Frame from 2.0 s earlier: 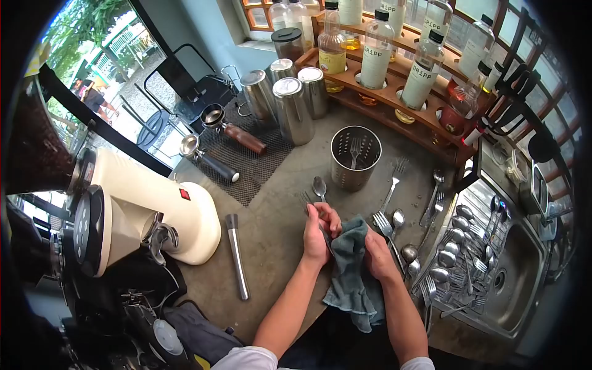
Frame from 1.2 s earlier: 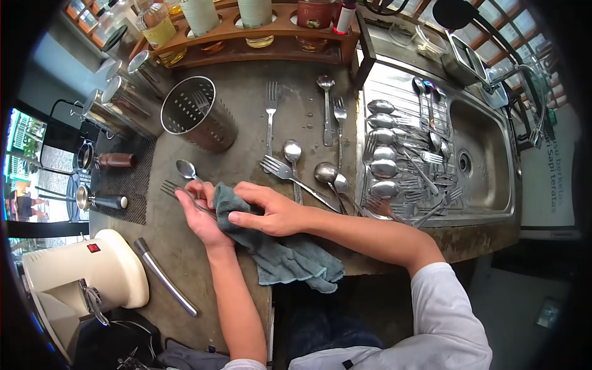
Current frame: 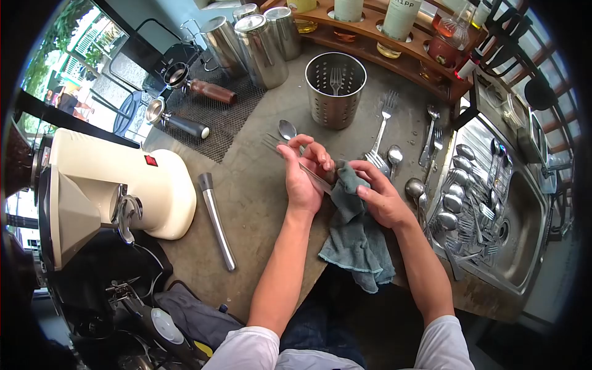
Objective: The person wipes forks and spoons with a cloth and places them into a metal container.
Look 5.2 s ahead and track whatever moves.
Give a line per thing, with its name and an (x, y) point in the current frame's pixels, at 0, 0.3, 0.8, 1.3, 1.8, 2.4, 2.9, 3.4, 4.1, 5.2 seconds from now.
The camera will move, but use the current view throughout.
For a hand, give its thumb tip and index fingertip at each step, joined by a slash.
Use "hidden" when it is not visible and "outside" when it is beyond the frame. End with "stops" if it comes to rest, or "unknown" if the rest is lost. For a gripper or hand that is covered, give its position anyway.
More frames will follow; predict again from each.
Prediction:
grey-green cloth: (356, 231) (358, 238) (366, 228) (367, 216) (348, 198) (354, 213) (354, 217) stops
silver fork: (301, 166) (313, 173) (386, 137) (417, 137) (419, 146) (401, 157) (408, 156) (393, 152) (403, 154) (389, 162)
left hand: (278, 146)/(309, 139) (285, 145)/(316, 138) (347, 184)/(357, 158) (361, 174)/(363, 163) (317, 151)/(325, 146) (361, 180)/(363, 158) (363, 175)/(369, 166) unknown
right hand: (363, 183)/(347, 161) (357, 190)/(337, 182) (378, 181)/(362, 175) (406, 148)/(394, 145) (429, 144)/(414, 139) (386, 163)/(383, 161) (413, 148)/(399, 154) (403, 146)/(392, 148) (422, 144)/(411, 146) (392, 153)/(386, 169)

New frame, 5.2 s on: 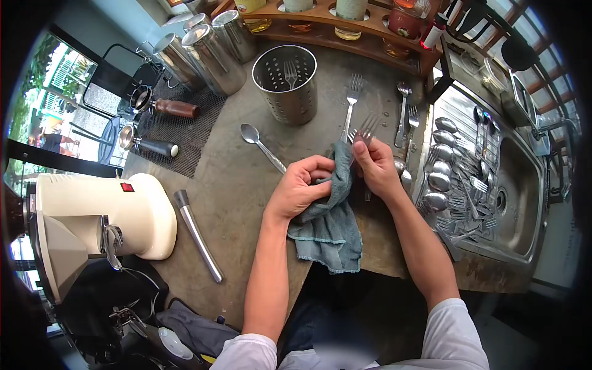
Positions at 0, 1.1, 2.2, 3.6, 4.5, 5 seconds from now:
grey-green cloth: (329, 215) (322, 201) (317, 198) stops
silver fork: (357, 150) (321, 143) (322, 163) (324, 163) (323, 167) (328, 157)
left hand: (335, 182)/(338, 168) (319, 162)/(312, 136) (292, 146)/(289, 134) (291, 148)/(288, 139) (283, 150)/(274, 137) (287, 149)/(274, 137)
right hand: (357, 140)/(355, 158) (334, 169)/(319, 146) (328, 172)/(319, 159) (330, 167)/(330, 165) (327, 173)/(328, 168) (333, 162)/(335, 158)

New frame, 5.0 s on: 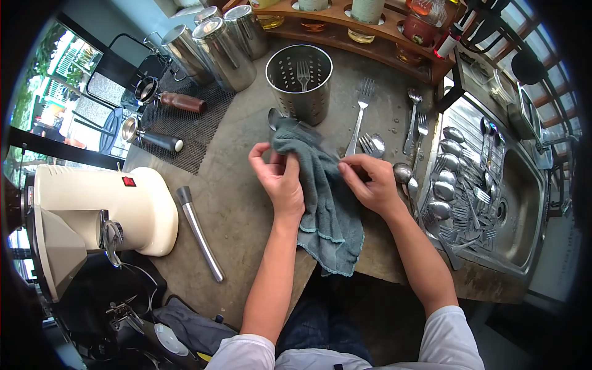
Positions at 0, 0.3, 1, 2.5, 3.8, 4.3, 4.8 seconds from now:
left hand: (297, 151)/(285, 138) (301, 154)/(289, 130) (287, 160)/(298, 128) (304, 161)/(311, 140) (285, 159)/(304, 142) (273, 160)/(296, 143) (279, 159)/(300, 143)
right hand: (343, 166)/(345, 163) (346, 164)/(345, 158) (347, 164)/(342, 146) (342, 170)/(337, 155) (340, 172)/(335, 159) stops

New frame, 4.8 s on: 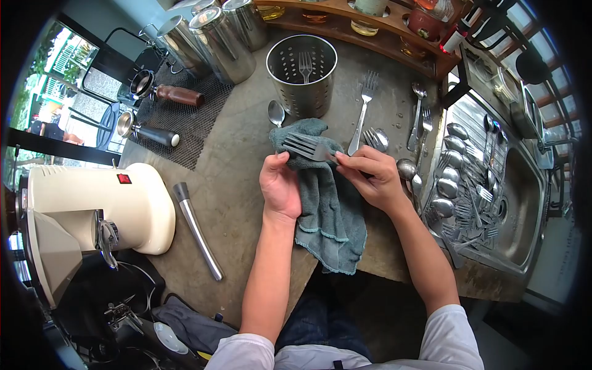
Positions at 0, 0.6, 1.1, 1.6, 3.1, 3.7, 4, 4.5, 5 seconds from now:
grey-green cloth: (327, 199) (329, 199) (329, 201) (330, 201) (329, 202) (327, 221) (328, 213) (329, 250) (341, 278)
silver fork: (337, 159) (339, 162) (338, 163) (343, 158) (339, 160) (336, 157) (338, 149) (341, 189) (353, 241)
left hand: (280, 154)/(302, 137) (303, 165)/(312, 137) (309, 166)/(315, 144) (322, 151)/(320, 141) (327, 154)/(325, 144) (326, 146)/(319, 152) (325, 141)/(319, 143) (290, 196)/(320, 186) (357, 237)/(352, 218)
right hand: (341, 171)/(337, 156) (344, 171)/(339, 158) (344, 173)/(339, 157) (347, 165)/(343, 160) (346, 166)/(350, 173) (340, 161)/(346, 162) (343, 160)/(347, 159) (342, 216)/(346, 213) (347, 280)/(367, 267)

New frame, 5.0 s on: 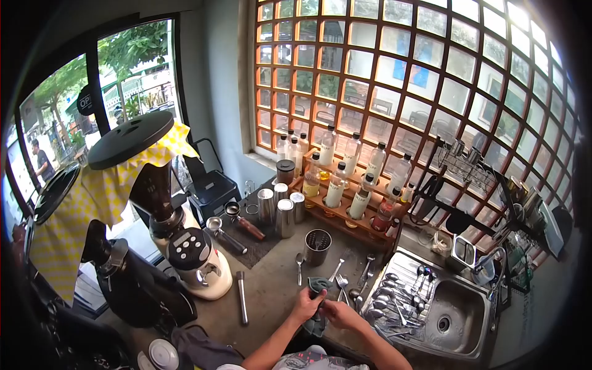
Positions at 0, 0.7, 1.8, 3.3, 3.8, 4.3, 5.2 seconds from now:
grey-green cloth: (317, 307) (325, 299) (322, 296) (341, 306) (348, 308) (328, 305) (301, 309)
silver fork: (323, 298) (334, 295) (334, 300) (366, 294) (377, 295) (395, 285) (353, 252)
left hand: (324, 291)/(324, 288) (327, 276)/(329, 279) (329, 285)/(329, 283) (353, 308)/(344, 310) (358, 313)/(348, 312) (338, 309)/(330, 307) (293, 295)/(288, 295)
right hand: (319, 312)/(327, 311) (336, 307)/(338, 291) (335, 303)/(335, 301) (367, 294)/(362, 293) (387, 291)/(381, 289) (420, 274)/(412, 272) (345, 242)/(341, 242)

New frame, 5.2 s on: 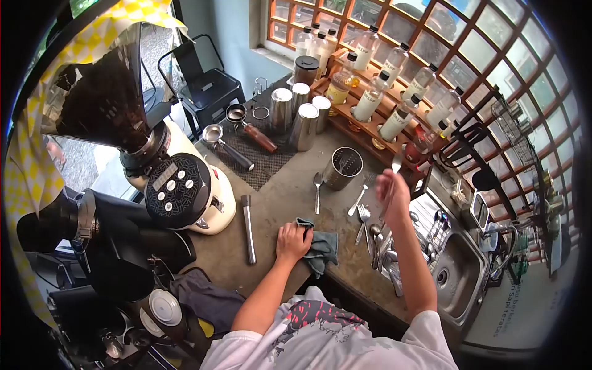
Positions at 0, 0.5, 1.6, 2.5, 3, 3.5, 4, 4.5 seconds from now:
grey-green cloth: (319, 248) (319, 247) (320, 249) (319, 251) (364, 242) (357, 261) (359, 264) (361, 264)
silver fork: (390, 187) (353, 157) (341, 157) stops
silver fork: (359, 198) (359, 198) (357, 201) (393, 238) (404, 215) (384, 237) (392, 247) (383, 244)
left hand: (311, 230)/(305, 228) (311, 229)/(304, 228) (311, 230)/(304, 229) (308, 232)/(302, 230) (348, 231)/(360, 227) (362, 255)/(367, 239) (359, 258)/(367, 248) (363, 258)/(373, 246)
right hand: (386, 175)/(380, 173) (353, 150)/(352, 151) (357, 194)/(363, 195) (392, 238)/(390, 241) (399, 222)/(395, 226) (379, 243)/(377, 241) (394, 239)/(391, 239) (378, 244)/(376, 243)

